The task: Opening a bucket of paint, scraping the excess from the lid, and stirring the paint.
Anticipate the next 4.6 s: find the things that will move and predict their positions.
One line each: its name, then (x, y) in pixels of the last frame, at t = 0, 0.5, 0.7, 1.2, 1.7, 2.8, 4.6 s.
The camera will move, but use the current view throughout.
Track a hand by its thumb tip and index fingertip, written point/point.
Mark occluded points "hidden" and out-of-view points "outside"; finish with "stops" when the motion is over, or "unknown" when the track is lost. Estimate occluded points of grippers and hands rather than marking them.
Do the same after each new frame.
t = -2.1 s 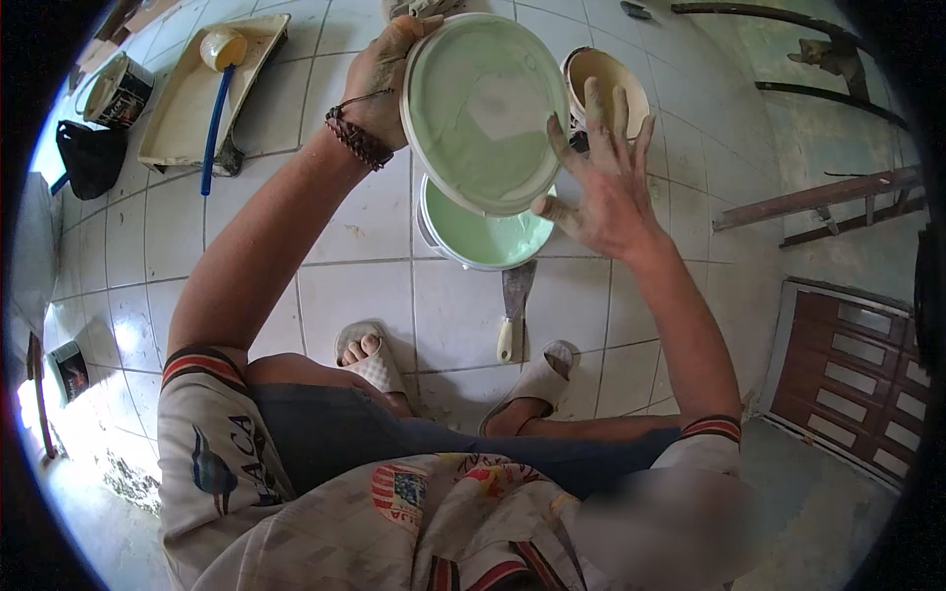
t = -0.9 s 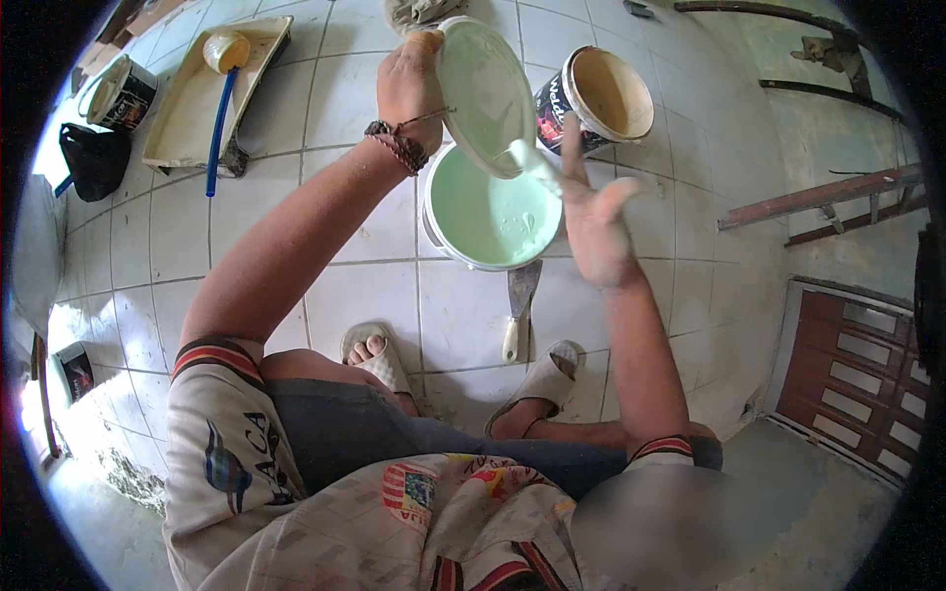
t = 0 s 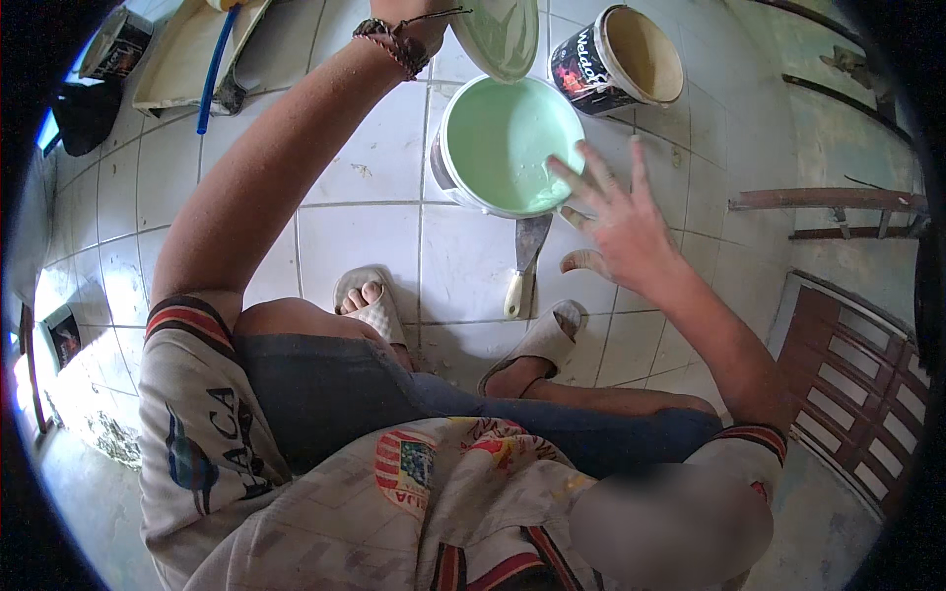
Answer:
round paint bucket lid with pale green paint: (495, 22) (491, 20) (495, 22) outside (524, 26) (509, 22) outside
right hand: (572, 258)/(562, 198) (588, 213)/(578, 183) (593, 244)/(593, 200) (605, 214)/(604, 142) (618, 128)/(602, 56) (500, 167)/(524, 93) (593, 225)/(588, 167)

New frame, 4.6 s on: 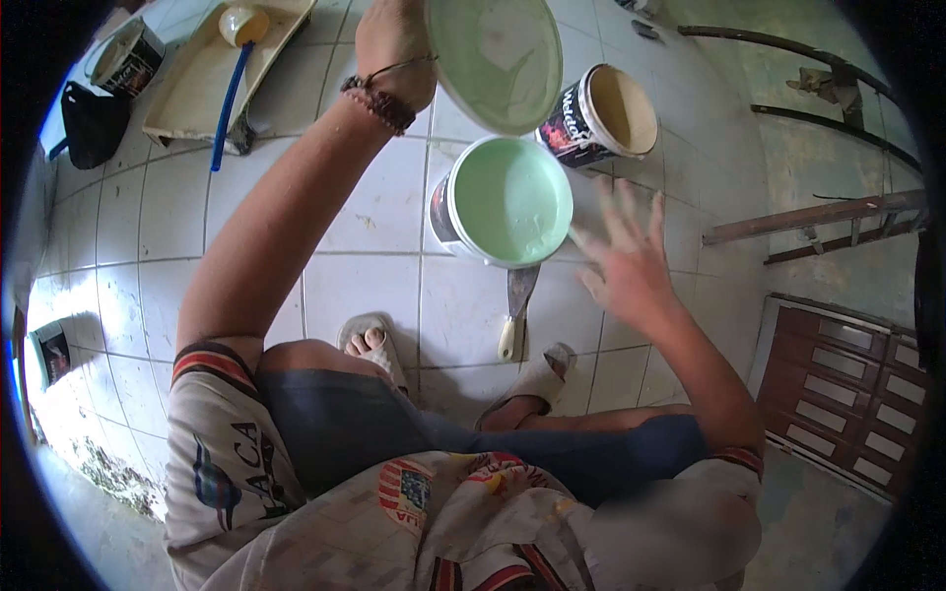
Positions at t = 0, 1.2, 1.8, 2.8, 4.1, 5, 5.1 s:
round paint bucket lid with pale green paint: (495, 53) (523, 101) (495, 136) (495, 126) (482, 55) (470, 95) (463, 92)
left hand: outside (471, 11)/(496, 15) (464, 38)/(480, 48) (476, 52)/(480, 50) (450, 10)/(458, 36) outside outside
right hand: (582, 270)/(576, 219) (514, 228)/(547, 137) (522, 221)/(507, 183) (554, 197)/(535, 173) (678, 124)/(619, 84) (598, 274)/(575, 242) (594, 265)/(574, 228)

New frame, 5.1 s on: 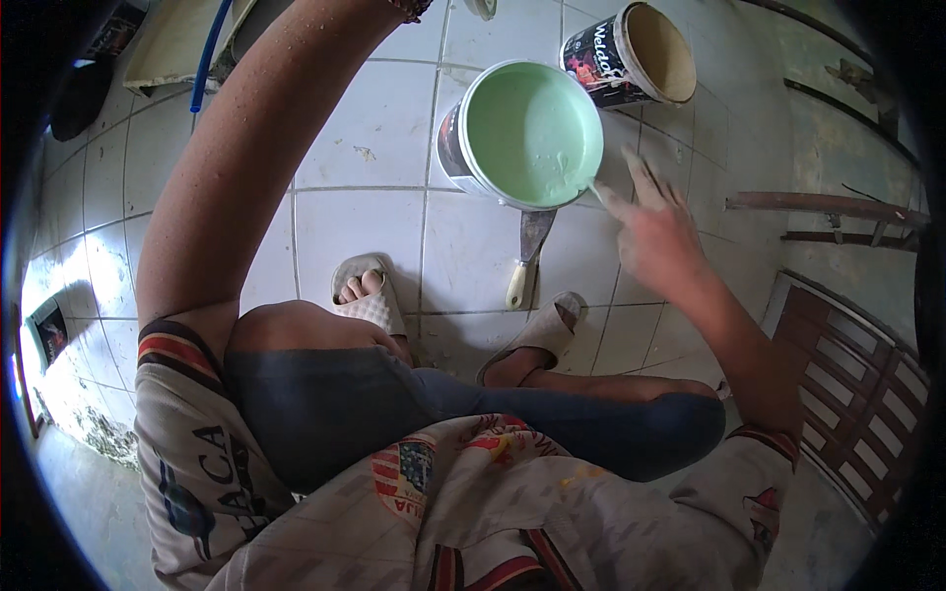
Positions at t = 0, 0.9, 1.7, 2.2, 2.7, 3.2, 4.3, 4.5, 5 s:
round paint bucket lid with pale green paint: (482, 6) (499, 6) outside (591, 6) (542, 41) (524, 35) outside outside outside
right hand: (623, 217)/(603, 173) (668, 204)/(617, 204) (601, 179)/(674, 90) (535, 222)/(607, 78) (512, 256)/(534, 113) (522, 167)/(510, 47) (605, 196)/(583, 145) (605, 205)/(564, 169) (565, 228)/(552, 180)

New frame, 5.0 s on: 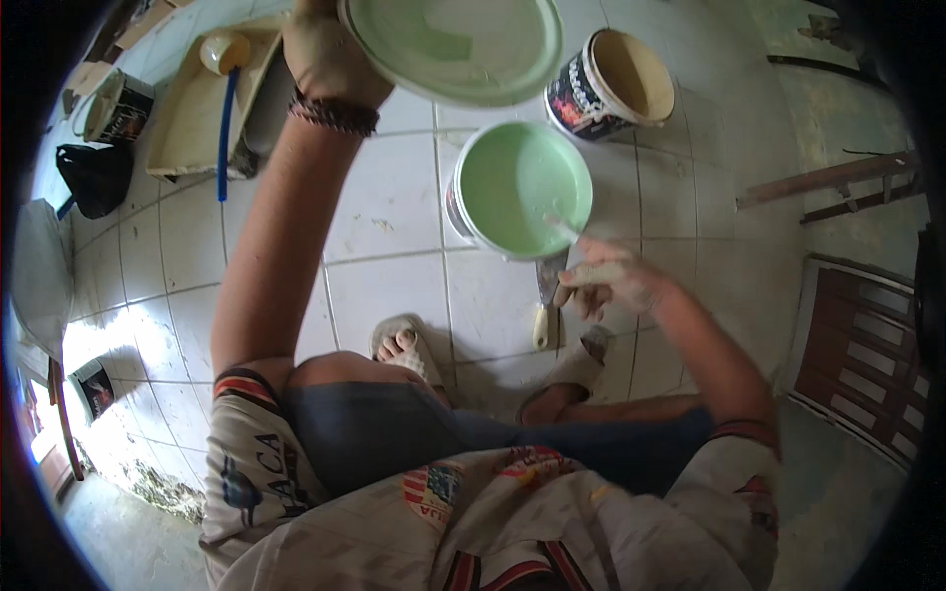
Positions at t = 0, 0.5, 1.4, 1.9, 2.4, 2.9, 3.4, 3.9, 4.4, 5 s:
round paint bucket lid with pale green paint: (454, 33) (521, 46) (530, 47) (503, 20) (484, 39) (486, 35) (481, 37) (486, 45) (468, 43) (444, 29)
left hand: outside outside outside/(477, 7) (463, 13)/(475, 47) outside outside outside outside outside (317, 11)/outside
right hand: (569, 275)/(554, 229) (578, 254)/(604, 131) (467, 240)/(475, 89) (646, 67)/outside (609, 243)/(574, 194) (630, 267)/(591, 227) (603, 221)/(572, 121) (510, 239)/(512, 156) (455, 209)/(451, 172) (595, 283)/(568, 220)

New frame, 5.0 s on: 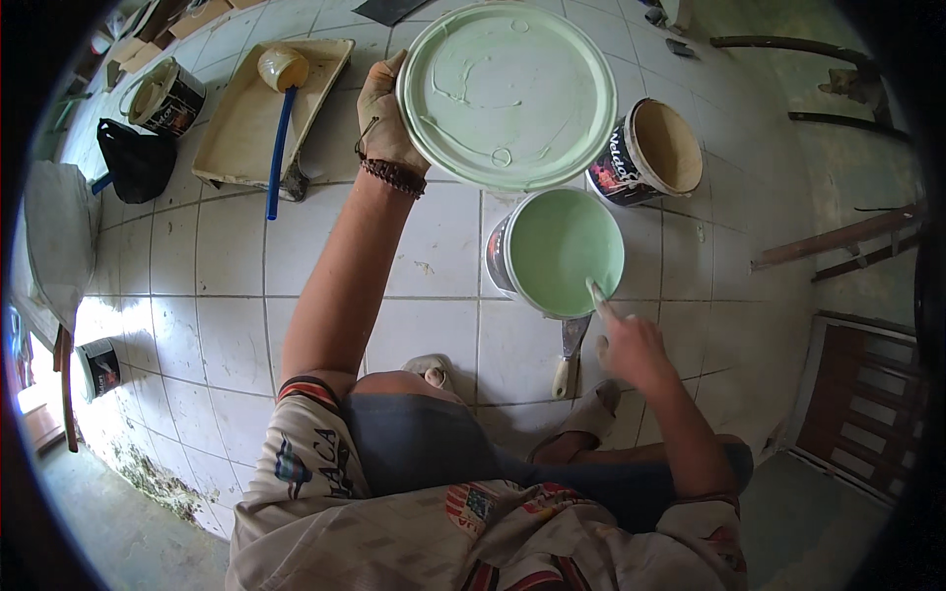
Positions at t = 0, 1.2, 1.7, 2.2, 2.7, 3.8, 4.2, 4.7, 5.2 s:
round paint bucket lid with pale green paint: (508, 98) (559, 122) (568, 166) (551, 183) (536, 141) (465, 134) (475, 129) (495, 139) (489, 147)
left hand: (395, 59)/(416, 44) (454, 51)/(498, 47) (502, 62)/(532, 70) (514, 79)/(542, 91) (464, 54)/(502, 55) (358, 32)/(390, 29) (370, 40)/(404, 34) (421, 39)/(457, 41) (380, 62)/(404, 61)
right hand: (615, 337)/(596, 279) (594, 146)/(627, 134) (531, 176)/(583, 91) (529, 267)/(531, 177) (571, 339)/(582, 241) (611, 361)/(594, 316) (583, 359)/(587, 351) (615, 328)/(603, 276) (614, 367)/(610, 355)

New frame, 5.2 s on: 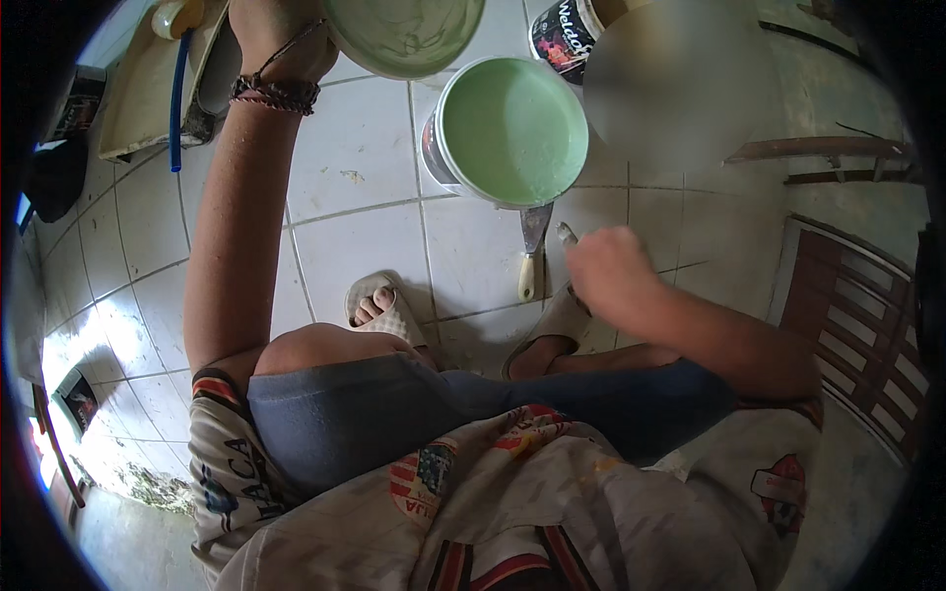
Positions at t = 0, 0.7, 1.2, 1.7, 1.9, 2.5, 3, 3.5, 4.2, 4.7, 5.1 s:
round paint bucket lid with pale green paint: (404, 19) (391, 89) (312, 117) (410, 116) stops
left hand: outside (308, 108)/(336, 88) (254, 167)/(270, 149) (336, 147)/(329, 148) (361, 118)/(357, 118) (841, 439)/(825, 428) unknown
right hand: (587, 264)/(581, 249) (600, 283)/(594, 269) (676, 234)/(636, 178) (770, 142)/(732, 131) (821, 258)/(799, 227) unknown

